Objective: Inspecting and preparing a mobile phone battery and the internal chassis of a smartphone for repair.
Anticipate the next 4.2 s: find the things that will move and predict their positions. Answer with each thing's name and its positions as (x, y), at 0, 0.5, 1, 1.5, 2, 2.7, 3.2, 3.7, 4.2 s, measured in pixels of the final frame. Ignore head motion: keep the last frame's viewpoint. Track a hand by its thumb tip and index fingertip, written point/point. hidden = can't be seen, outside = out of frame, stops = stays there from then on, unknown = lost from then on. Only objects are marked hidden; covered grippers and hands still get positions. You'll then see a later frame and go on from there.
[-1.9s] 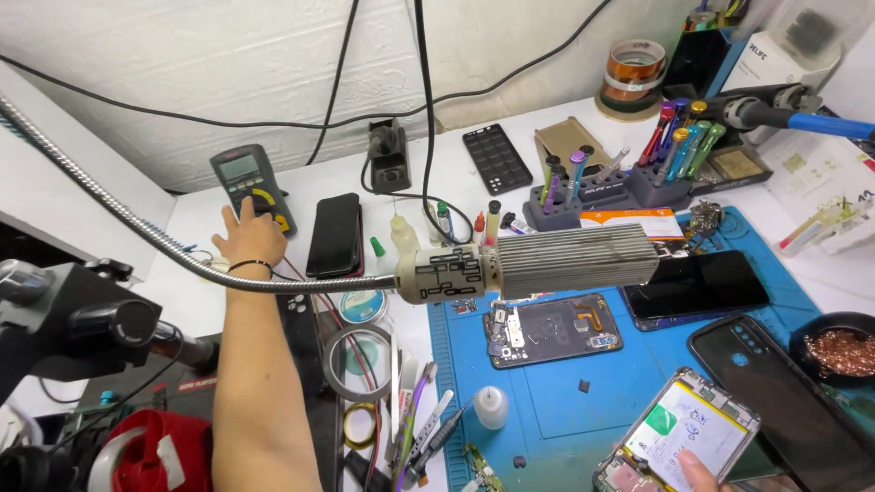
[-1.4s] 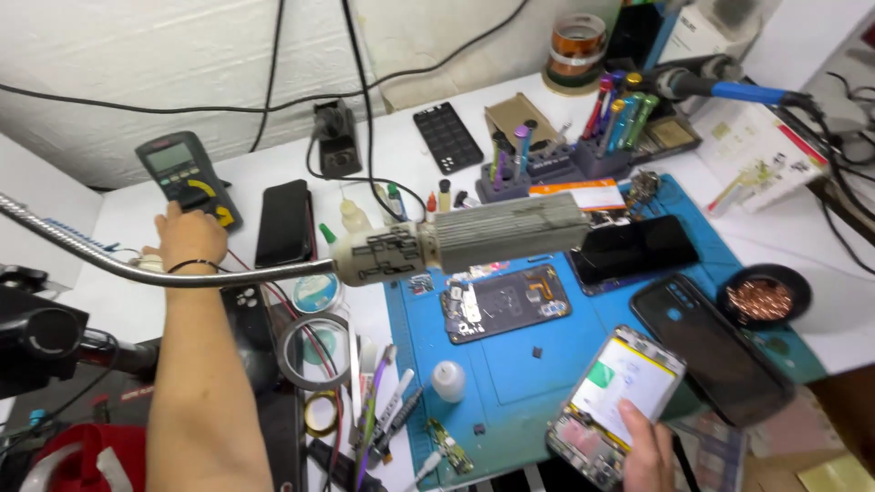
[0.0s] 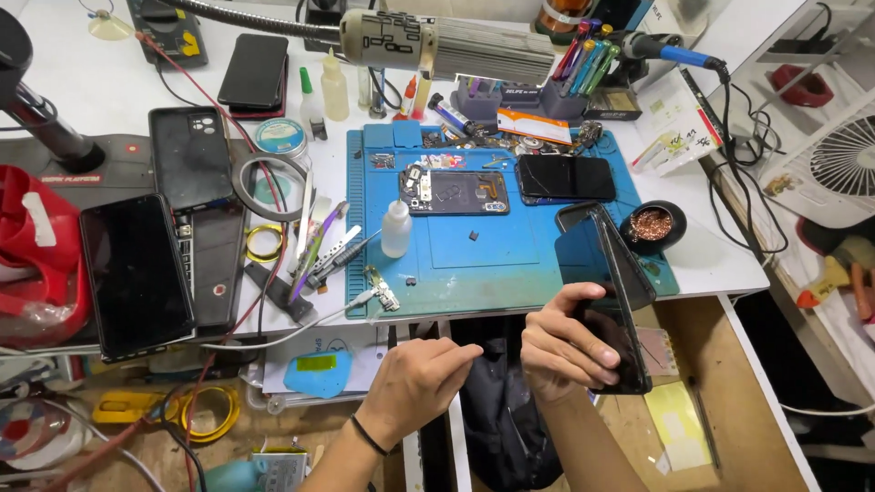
opened smartphone with exposed battery: (603, 301) (542, 330) (479, 390) (458, 327) (465, 343) (461, 337) (438, 321) (448, 325) (450, 320)
left hand: (469, 358)/(478, 350) (449, 338)/(442, 310) (447, 342)/(480, 336) (469, 360)/(461, 348) (478, 364)/(471, 361) (472, 360)/(471, 351) (448, 343)/(448, 327) (452, 349)/(456, 351) (451, 349)/(448, 369)
right hand: (601, 336)/(601, 293) (543, 321)/(519, 326) (475, 349)/(454, 370) (539, 275)/(507, 339) (538, 281)/(517, 295) (509, 319)/(467, 293) (470, 327)/(470, 267) (475, 311)/(467, 269) (474, 304)/(470, 265)

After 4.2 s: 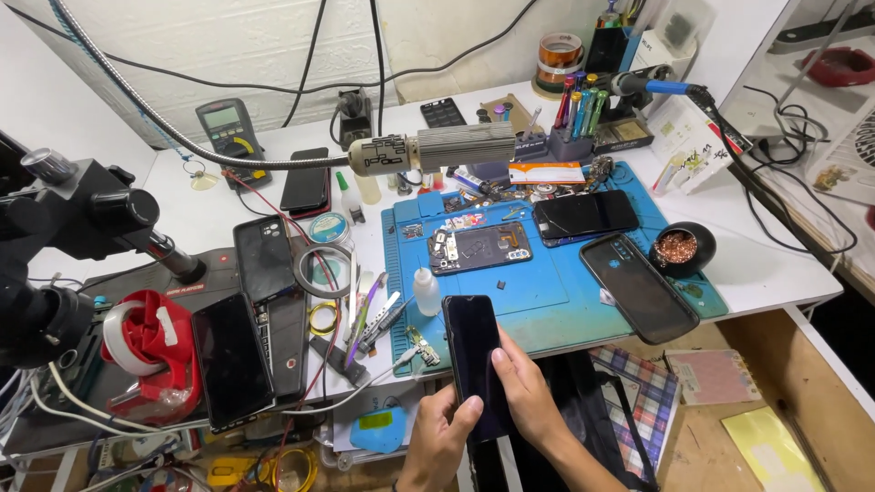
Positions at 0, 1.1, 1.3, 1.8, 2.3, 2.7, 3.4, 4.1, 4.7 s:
opened smartphone with exposed battery: (477, 366) (492, 381) (492, 380) (491, 382) (491, 372) (505, 349) (500, 365) (559, 373) (556, 372)
left hand: (479, 394)/(483, 413) (472, 406)/(464, 430) (473, 404)/(466, 429) (472, 406)/(474, 428) (471, 396)/(491, 396) (504, 415)/(493, 357) (482, 387)/(500, 387) (430, 381)/(440, 356) (332, 403)/(340, 430)
right hand: (496, 349)/(493, 313) (501, 379)/(481, 337) (500, 378)/(479, 337) (494, 378)/(468, 345) (494, 367)/(523, 310) (488, 379)/(492, 325) (510, 363)/(467, 344) (583, 334)/(523, 331) (597, 324)/(518, 341)

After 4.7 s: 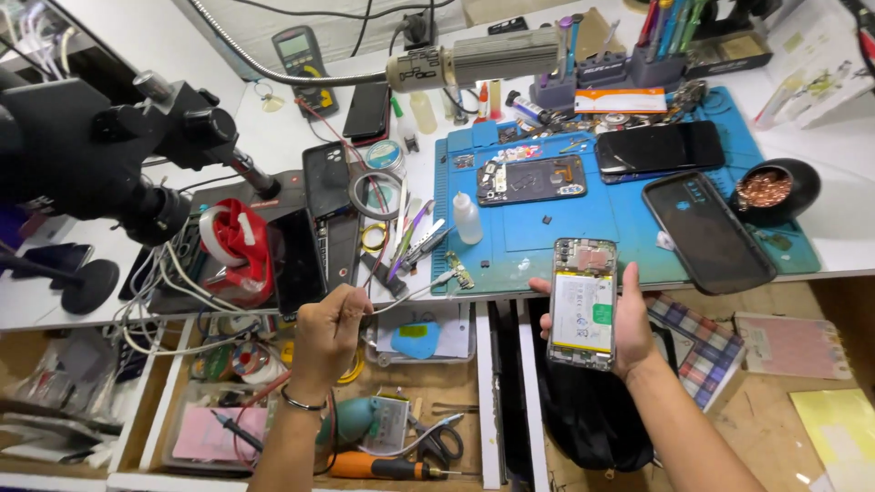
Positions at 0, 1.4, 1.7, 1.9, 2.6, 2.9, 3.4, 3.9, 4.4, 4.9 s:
opened smartphone with exposed battery: (582, 303) (573, 303) (574, 301) (573, 303) (578, 306) (582, 305) (580, 308) (582, 303) (562, 312) (553, 314)
flat metal pry tool with red label: (402, 219) (402, 219) (402, 219) (402, 219) (380, 206) (368, 200) (342, 185) (504, 283) (507, 299) (507, 308)
right hand: (634, 259)/(548, 270) (619, 254)/(534, 274) (620, 253)/(532, 275) (620, 256)/(534, 274) (625, 259)/(541, 273) (627, 260)/(541, 275) (615, 262)/(535, 283) (572, 292)/(560, 253) (558, 299)/(542, 263) (533, 316)/(521, 289)

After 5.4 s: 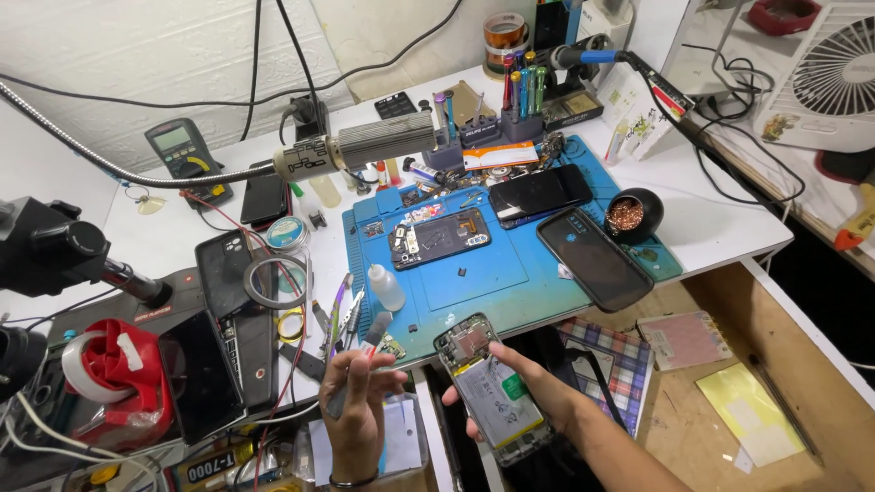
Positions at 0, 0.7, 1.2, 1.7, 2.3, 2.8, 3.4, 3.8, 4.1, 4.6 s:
opened smartphone with exposed battery: (492, 390) (497, 434) (503, 343) (534, 323) (521, 331) (519, 333) (516, 338) (515, 336) (525, 328) (529, 321)
flat metal pry tool with red label: (358, 362) (405, 377) (408, 376) (384, 354) (406, 388) (418, 380) (409, 382) (417, 391) (383, 391) (410, 381)
left hand: (358, 363)/(370, 359) (432, 384)/(430, 387) (429, 369)/(427, 369) (386, 363)/(393, 335) (421, 379)/(421, 358) (438, 375)/(440, 355) (436, 367)/(436, 356) (440, 372)/(443, 362) (406, 371)/(404, 354) (429, 369)/(448, 376)
right hand: (491, 342)/(448, 386) (497, 345)/(452, 414) (484, 355)/(455, 335) (516, 324)/(493, 297) (496, 348)/(477, 314) (491, 351)/(473, 318) (489, 357)/(467, 323) (489, 353)/(470, 320) (503, 337)/(483, 306) (513, 317)/(494, 293)

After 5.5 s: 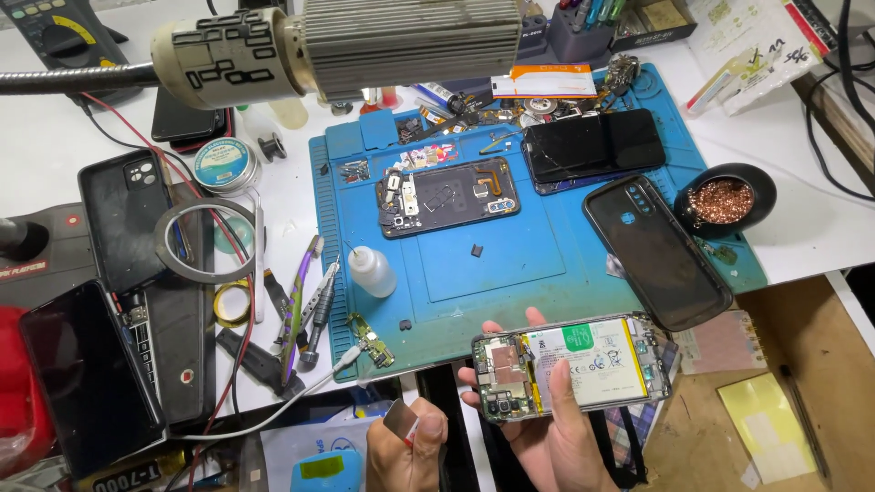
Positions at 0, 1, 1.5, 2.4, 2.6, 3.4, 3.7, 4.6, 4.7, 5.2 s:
opened smartphone with exposed battery: (571, 366) (577, 371) (600, 375) (599, 380) (605, 379) (593, 385) (584, 390) (564, 406) (565, 407) (564, 417)
flat metal pry tool with red label: (402, 424) (402, 431) (403, 381) (427, 376) (433, 392) (413, 394) stops
left hand: (435, 406)/(441, 446) (426, 412)/(437, 453) (405, 388)/(396, 360) (408, 389)/(392, 350) (408, 404)/(409, 383) (489, 424)/(499, 391) (471, 416)/(494, 396) (464, 430)/(466, 432) (465, 431)/(466, 434) (476, 447)/(466, 414)
right hand: (562, 359)/(531, 313) (572, 364)/(534, 314) (593, 373)/(551, 313) (599, 376)/(550, 318) (604, 377)/(557, 311) (586, 381)/(548, 321) (578, 389)/(535, 326) (561, 425)/(514, 345) (567, 433)/(520, 342) (584, 408)/(496, 366)

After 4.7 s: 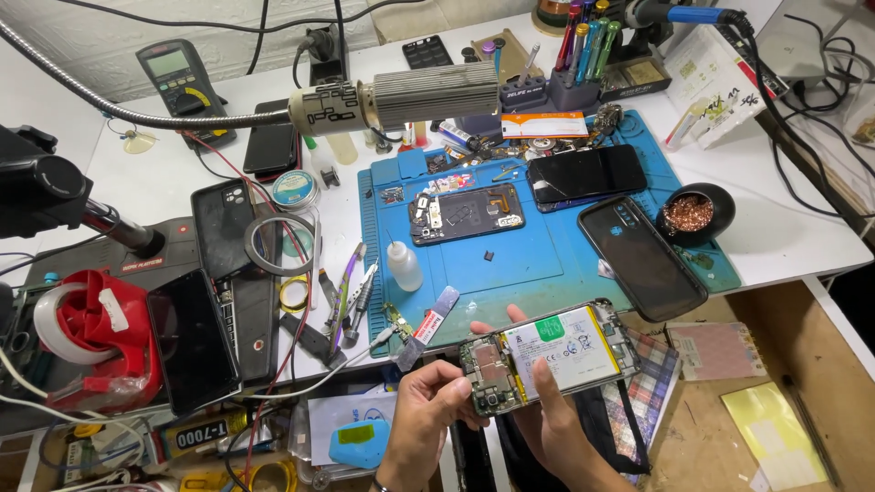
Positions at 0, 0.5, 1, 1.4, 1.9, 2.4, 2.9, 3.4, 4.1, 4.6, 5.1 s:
opened smartphone with exposed battery: (548, 357) (543, 356) (526, 362) (534, 358) (593, 360) (582, 386) (532, 379) (453, 377) (464, 392) (485, 379) (501, 361)
left hand: (470, 380)/(472, 388) (476, 383)/(469, 359) (460, 364)/(464, 368) (461, 359)/(472, 359) (524, 422)/(542, 404) (526, 403)/(541, 386) (482, 377)/(493, 354) (416, 349)/(430, 356) (430, 356)/(446, 353) (453, 351)/(474, 343) (425, 356)/(435, 324)
right hand: (541, 358)/(513, 308) (555, 343)/(493, 323) (554, 341)/(476, 342) (551, 344)/(488, 325) (568, 372)/(582, 293) (537, 405)/(599, 301) (492, 437)/(568, 307) (517, 371)/(520, 310) (483, 380)/(491, 315) (484, 382)/(503, 311) (502, 365)/(521, 301)

